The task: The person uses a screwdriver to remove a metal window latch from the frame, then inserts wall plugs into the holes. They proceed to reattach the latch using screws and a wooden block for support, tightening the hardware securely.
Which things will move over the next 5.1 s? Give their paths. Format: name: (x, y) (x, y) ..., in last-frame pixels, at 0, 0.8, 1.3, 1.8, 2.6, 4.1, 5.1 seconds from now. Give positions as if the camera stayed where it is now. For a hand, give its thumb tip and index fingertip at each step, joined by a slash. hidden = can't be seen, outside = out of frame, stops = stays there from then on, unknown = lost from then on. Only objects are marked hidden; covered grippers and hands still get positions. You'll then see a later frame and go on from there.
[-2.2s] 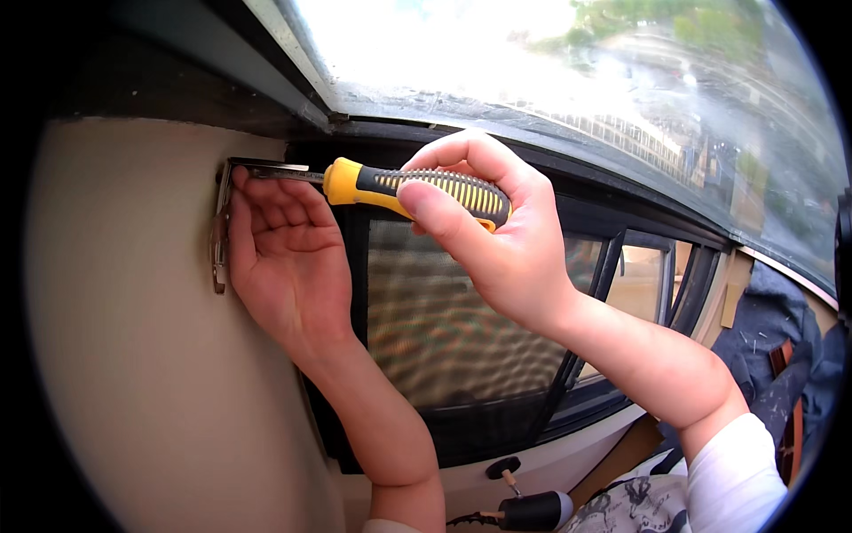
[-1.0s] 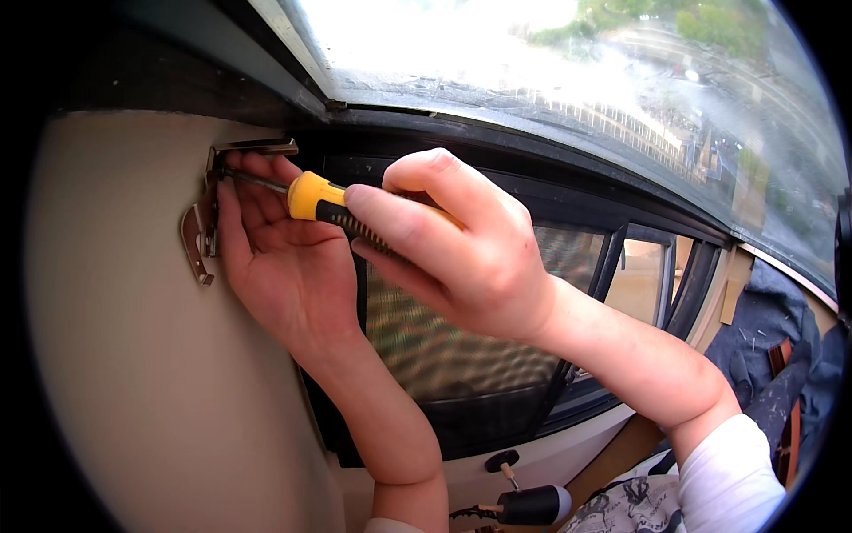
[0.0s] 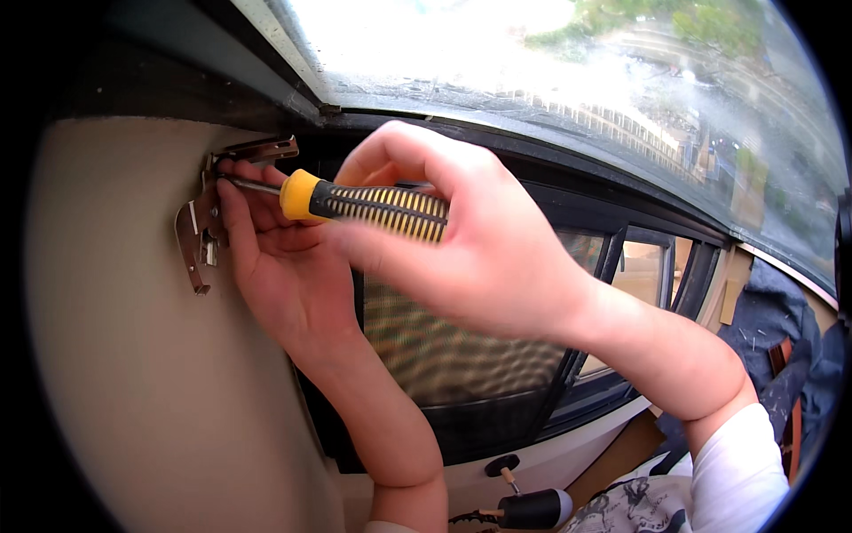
yellow and black screwdriver: (335, 201) (331, 188) (328, 176) (328, 179) (331, 189) (328, 197) (294, 176)
metal latch bracket: (206, 207) (204, 163) (219, 156) (221, 190) (222, 202) (231, 192) (227, 195)
left hand: (220, 205)/(231, 169) (257, 189)/(288, 160) (233, 188)/(261, 149) (247, 171)/(253, 142) (228, 241)/(233, 214) (248, 245)/(244, 236) (240, 267)/(229, 255)
right hand: (335, 229)/(362, 234) (344, 210)/(364, 175) (342, 194)/(364, 158) (339, 196)/(356, 163) (340, 211)/(353, 164) (327, 190)/(315, 137) (319, 168)/(323, 147)

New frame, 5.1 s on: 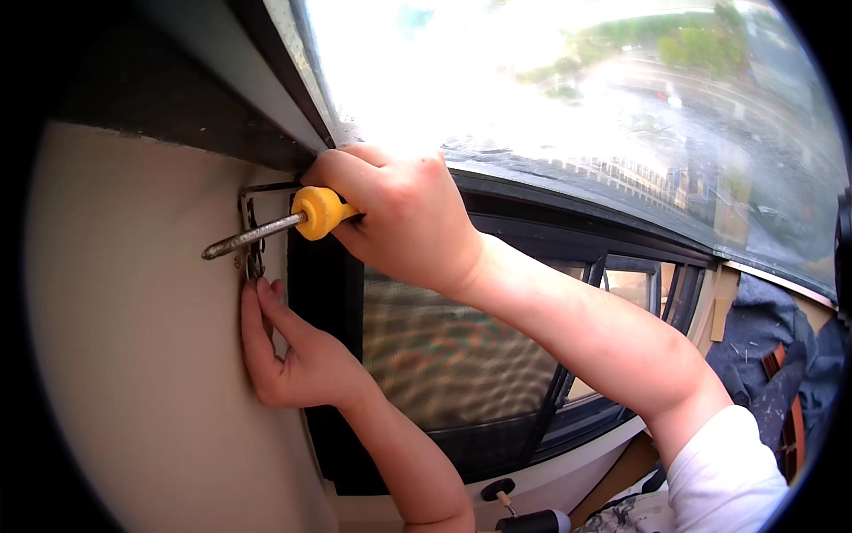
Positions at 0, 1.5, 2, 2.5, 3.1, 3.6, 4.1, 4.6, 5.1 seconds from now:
yellow and black screwdriver: (313, 215) (331, 219) (353, 209) (360, 217) (367, 219) (369, 225) stops
metal latch bracket: (252, 227) (265, 194) (262, 196) (259, 205) (252, 207) (259, 202) (258, 219) (260, 216) (258, 209)
left hand: (258, 291)/(249, 279) (283, 215)/(287, 187) (279, 202)/(288, 178) (274, 206)/(287, 182) (263, 211)/(282, 180) (268, 216)/(283, 186) (257, 226)/(269, 202) (260, 234)/(275, 210) (256, 227)/(270, 206)
right hand: (333, 208)/(340, 192) (351, 238)/(374, 228) (362, 232)/(377, 213) (395, 217)/(391, 205) (409, 245)/(417, 213) (390, 249)/(388, 212) (408, 197)/(390, 205) (393, 239)/(393, 213) (397, 222)/(389, 194)

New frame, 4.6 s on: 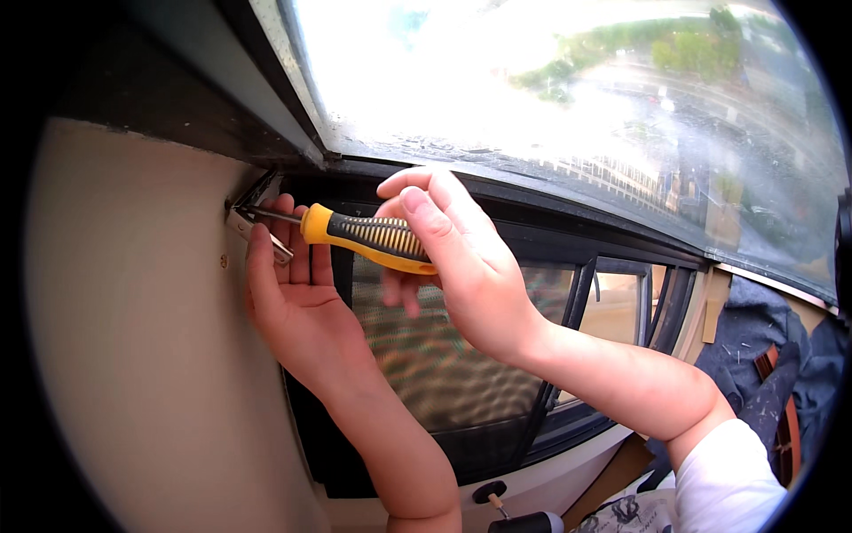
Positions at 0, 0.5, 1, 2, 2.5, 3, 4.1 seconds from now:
yellow and black screwdriver: (349, 231) (353, 225) (345, 226) (514, 317) (674, 404) (780, 409) (747, 343)
metal latch bracket: (250, 216) (248, 209) (244, 210) (413, 285) (610, 353) (715, 409) hidden
left hand: (250, 233)/(265, 210) (246, 226)/(260, 205) (244, 233)/(263, 205) (426, 340)/(414, 295) (608, 387)/(604, 362) (717, 414)/(718, 406) (739, 359)/(737, 361)
right hand: (382, 239)/(382, 213) (386, 222)/(378, 194) (394, 217)/(382, 201) (551, 336)/(535, 304) (683, 418)/(678, 395) (779, 414)/(777, 408) (748, 347)/(749, 342)

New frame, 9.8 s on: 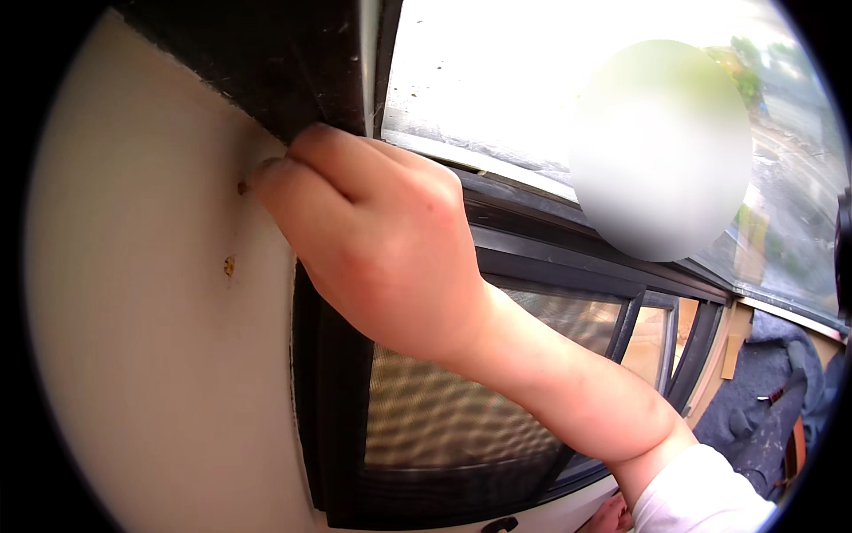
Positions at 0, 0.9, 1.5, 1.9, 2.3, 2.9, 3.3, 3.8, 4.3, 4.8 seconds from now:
yellow and black screwdriver: hidden hidden hidden hidden (615, 500) (639, 498) (635, 497) (610, 495) (619, 495) (629, 498)
wooden cotton swab with broken end: (244, 188) (246, 193) (244, 195) (243, 196) (351, 277) (658, 478) (654, 482) (640, 483) (657, 479) (657, 491)
wooden cotton swab: hidden hidden hidden hidden (594, 478) (628, 484) (625, 496) (596, 506) (613, 509) (615, 503)
left hand: (623, 492)/(628, 501) (633, 511)/(630, 498) (621, 495)/(622, 506) (624, 492)/(629, 500) (595, 472)/(612, 477) (651, 481)/(654, 495) (657, 483)/(657, 476) (643, 484)/(641, 466) (648, 477)/(649, 473) (645, 478)/(648, 472)
right hand: (314, 222)/(326, 231) (304, 219)/(315, 227) (293, 240)/(302, 255) (287, 216)/(280, 215) (396, 291)/(386, 282) (681, 476)/(677, 466) (672, 481)/(670, 466) (656, 483)/(658, 467) (678, 480)/(676, 462) (659, 510)/(658, 501)

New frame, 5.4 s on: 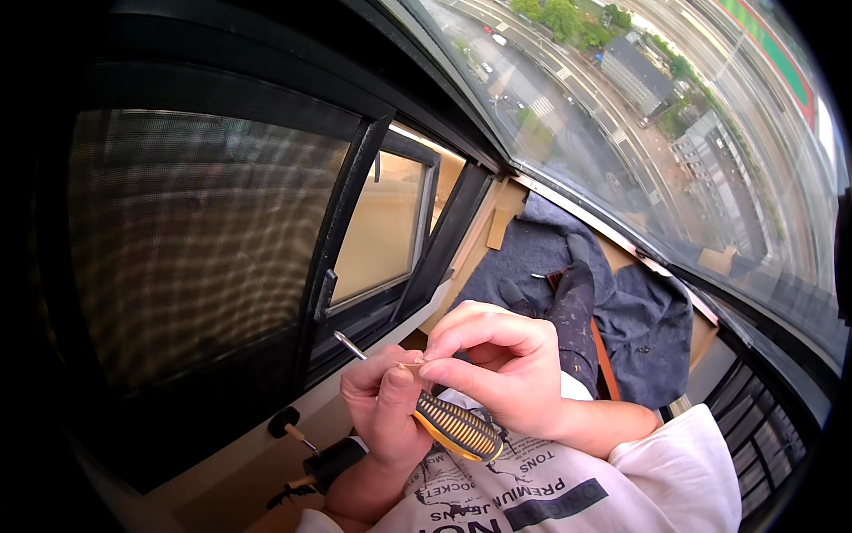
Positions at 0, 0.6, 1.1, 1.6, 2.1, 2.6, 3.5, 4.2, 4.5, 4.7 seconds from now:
yellow and black screwdriver: (429, 410) (419, 401) (412, 406) (412, 412) (378, 424) (359, 407) (330, 385) (321, 381) stops
wooden cotton swab with broken end: (413, 365) (419, 362) (415, 378) (394, 377) hidden hidden hidden hidden hidden hidden
left hand: (388, 369)/(418, 356) (412, 364)/(441, 354) (412, 379)/(417, 359) (378, 383)/(389, 375) (327, 379)/(357, 363) (346, 388)/(371, 385) (350, 392)/(371, 378) (344, 393)/(363, 386) (339, 387)/(354, 370) (338, 386)/(352, 371)
right hand: (426, 378)/(428, 359) (433, 361)/(420, 362) (433, 376)/(422, 376) (421, 385)/(408, 370) unknown

